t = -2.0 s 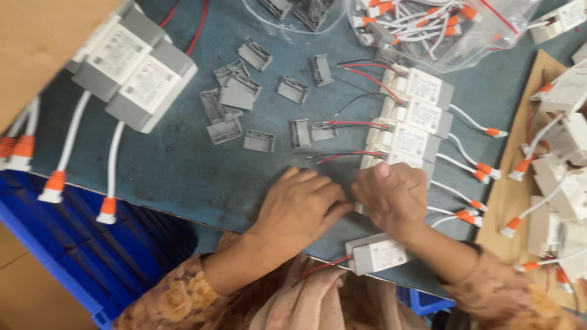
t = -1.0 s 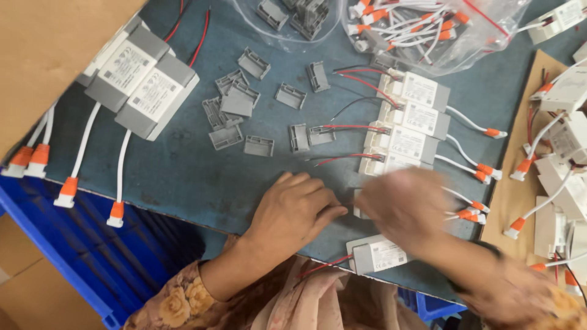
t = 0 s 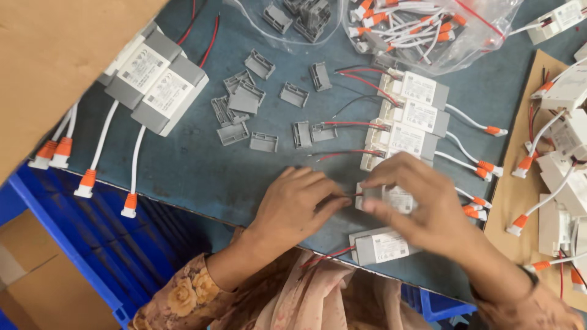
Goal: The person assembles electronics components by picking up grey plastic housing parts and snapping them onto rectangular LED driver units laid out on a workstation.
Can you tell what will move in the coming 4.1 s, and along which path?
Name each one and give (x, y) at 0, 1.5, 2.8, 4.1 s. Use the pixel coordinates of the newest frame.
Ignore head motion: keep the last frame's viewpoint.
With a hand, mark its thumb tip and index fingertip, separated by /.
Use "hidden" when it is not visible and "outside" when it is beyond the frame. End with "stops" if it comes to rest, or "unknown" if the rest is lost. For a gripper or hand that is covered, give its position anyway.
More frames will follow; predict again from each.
white and grey LED driver: (393, 199) (383, 205) (371, 192) (374, 186)
grey plastic end cap: (372, 196) (357, 201) (381, 189) (365, 187)
left hand: (347, 205)/(335, 196) (348, 194)/(343, 193) (348, 192)/(340, 178) (338, 187)/(336, 181)
right hand: (372, 204)/(374, 184) (360, 226)/(362, 177) (384, 208)/(379, 179) (364, 205)/(359, 171)

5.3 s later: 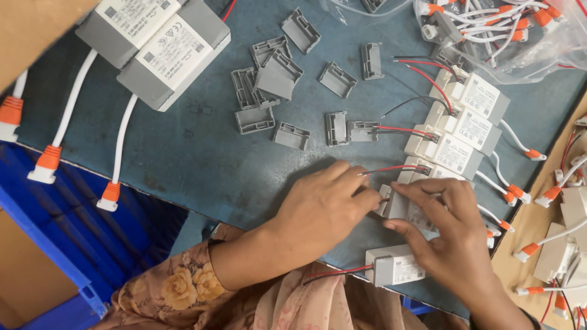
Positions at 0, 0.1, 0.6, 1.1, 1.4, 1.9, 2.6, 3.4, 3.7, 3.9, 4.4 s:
white and grey LED driver: (417, 214) (417, 213) (415, 213) (418, 218) (416, 215) (424, 224) (417, 228) (411, 244) (408, 234) stops
grey plastic end cap: (398, 205) (398, 205) (394, 207) (402, 217) (406, 226) (423, 242) (416, 244) (400, 247) (393, 235) stops
grey plastic end cap: (363, 131) (363, 131) (363, 131) (363, 131) (363, 131) (363, 131) (363, 131) (363, 131) (363, 131) (358, 110) (447, 221)
left hand: (362, 209)/(368, 201) (362, 209)/(368, 201) (374, 222)/(373, 199) (398, 251)/(393, 188) (398, 241)/(403, 200) (428, 257)/(426, 210) (421, 257)/(413, 222) (354, 190)/(354, 159) (358, 145)/(367, 116) (365, 131)/(368, 111) (454, 236)/(459, 211)
right hand: (388, 225)/(399, 185) (387, 226)/(399, 185) (383, 228)/(394, 191) (391, 228)/(412, 200) (407, 228)/(425, 203) (413, 238)/(435, 207) (411, 243)/(428, 217) (418, 248)/(426, 227) (428, 251)/(437, 241) (454, 244)/(450, 229) (449, 247)/(464, 204)

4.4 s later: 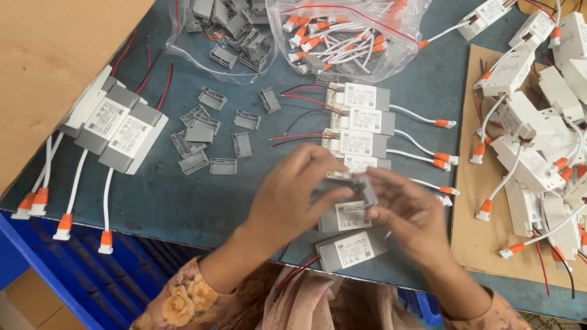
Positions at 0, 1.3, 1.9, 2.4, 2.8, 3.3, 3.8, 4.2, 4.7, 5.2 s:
white and grey LED driver: (362, 165) (360, 185) (358, 174) (354, 179) (352, 183) (352, 181) (355, 180) (345, 189) (350, 196) (350, 196)
grey plastic end cap: (365, 191) (343, 184) (349, 184) (351, 190) (352, 193) (351, 191) (363, 189) (348, 199) hidden hidden
grey plastic end cap: (247, 119) (247, 119) (247, 119) (247, 119) (247, 119) (247, 119) (247, 119) (247, 119) (301, 144) (364, 172)
left hand: (343, 191)/(338, 172) (319, 191)/(313, 181) (330, 204)/(317, 173) (333, 196)/(325, 173) (331, 192)/(323, 175) (327, 188)/(325, 176) (344, 203)/(332, 176) (324, 204)/(317, 170) (259, 123)/(258, 109) (348, 172)/(351, 154)
right hand: (371, 210)/(370, 173) (341, 194)/(333, 170) (343, 198)/(335, 165) (338, 197)/(337, 164) (336, 199)/(339, 169) (331, 193)/(338, 167) (359, 185)/(348, 159) (352, 200)/(341, 169) (362, 186)/(354, 159) (366, 183)/(356, 152)

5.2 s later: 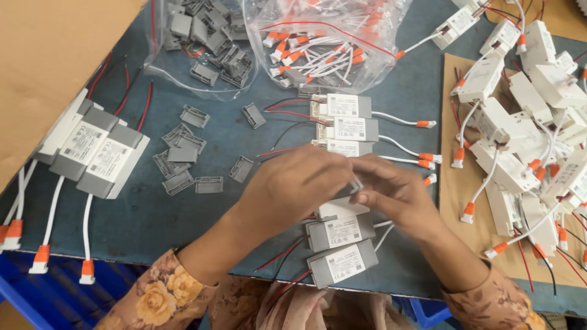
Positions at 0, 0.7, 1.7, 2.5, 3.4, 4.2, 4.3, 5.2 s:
white and grey LED driver: (342, 148) (347, 164) (341, 167) (351, 168) (354, 171) (349, 175) (349, 175) (335, 154)
grey plastic end cap: (354, 182) (328, 165) (325, 170) (338, 177) (343, 183) (350, 178) (350, 180) (330, 165)
left hand: (338, 184)/(341, 166) (310, 175)/(306, 169) (334, 193)/(309, 157) (336, 183)/(328, 157) (342, 195)/(336, 162) (330, 175)/(332, 167) (329, 170)/(331, 166) (336, 179)/(320, 150)
right hand: (357, 193)/(346, 162) (337, 182)/(323, 152) (334, 184)/(329, 156) (336, 181)/(338, 149) (349, 190)/(352, 154) (363, 181)/(349, 160) (359, 186)/(348, 163) (336, 161)/(338, 142)

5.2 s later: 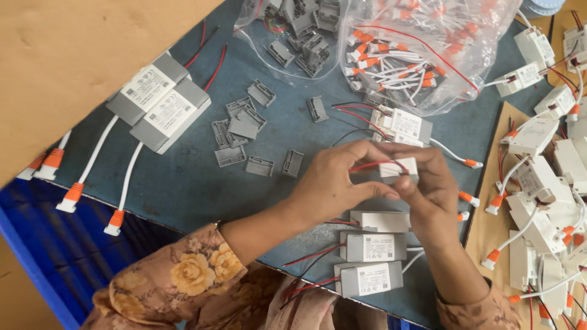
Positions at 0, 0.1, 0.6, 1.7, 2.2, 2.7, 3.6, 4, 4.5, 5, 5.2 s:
white and grey LED driver: (398, 170) (401, 169) (399, 169) (376, 195) (387, 197) stops
white and grey LED driver: (404, 140) (404, 140) (404, 140) (404, 140) (411, 153) (390, 176) (395, 169) (388, 154) (385, 155) (386, 157) (396, 150)
grey plastic end cap: (399, 180) (399, 179) (399, 177) (365, 193) stops
grey plastic end cap: (293, 163) (293, 163) (293, 163) hidden hidden (318, 164) (393, 166) (373, 152) (369, 153) stops
left hand: (395, 194)/(384, 161) (392, 189)/(387, 160) (390, 186)/(386, 161) (371, 144)/(363, 124) (351, 153)/(348, 136) (312, 178)/(330, 147) (362, 171)/(362, 154) (354, 155)/(346, 146) (354, 157)/(345, 148) (348, 160)/(339, 130) (345, 102)/(329, 81)
right hand: (396, 177)/(401, 158) (399, 177)/(407, 159) (408, 180)/(406, 159) (368, 192)/(364, 172) (424, 175)/(424, 154) (407, 187)/(401, 168) (398, 187)/(397, 152) (382, 168)/(374, 138) (372, 167)/(368, 139) (402, 134)/(416, 97) (329, 142)/(356, 83)

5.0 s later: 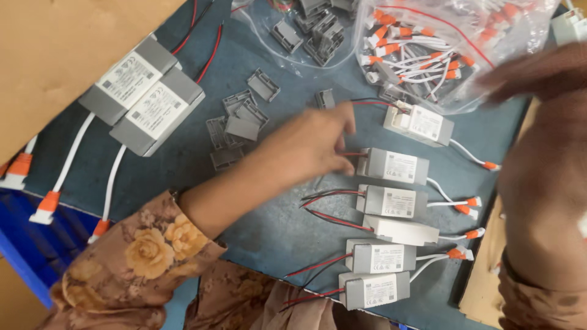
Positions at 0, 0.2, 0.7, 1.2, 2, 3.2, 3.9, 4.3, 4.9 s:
white and grey LED driver: (396, 166) (409, 169) (409, 169) (409, 169) (409, 169) (409, 169) (409, 169) (408, 158) (450, 179)
white and grey LED driver: (421, 124) (421, 124) (421, 124) (418, 124) (411, 131) (418, 128) (406, 131) (415, 125) (415, 125)
grey plastic end cap: (376, 163) (377, 162) (378, 160) (379, 158) (379, 158) (379, 158) (379, 158) (387, 162) (413, 190)
grey plastic end cap: (327, 99) (332, 97) (347, 93) (364, 87) (421, 121) (402, 121) stops
left hand: (353, 165)/(344, 131) (352, 104)/(335, 79) (339, 90)/(332, 76) (355, 105)/(349, 101) (372, 121)/(371, 117) (368, 126)/(366, 123) (369, 129)/(358, 117) (373, 155)/(372, 144) (413, 197)/(427, 162)
right hand: (417, 145)/(436, 101) (332, 144)/(366, 78) (347, 139)/(399, 50) (409, 107)/(424, 75) (419, 139)/(417, 105) (460, 77)/(457, 65) (427, 60)/(425, 103) (400, 147)/(406, 132) (399, 190)/(421, 164)

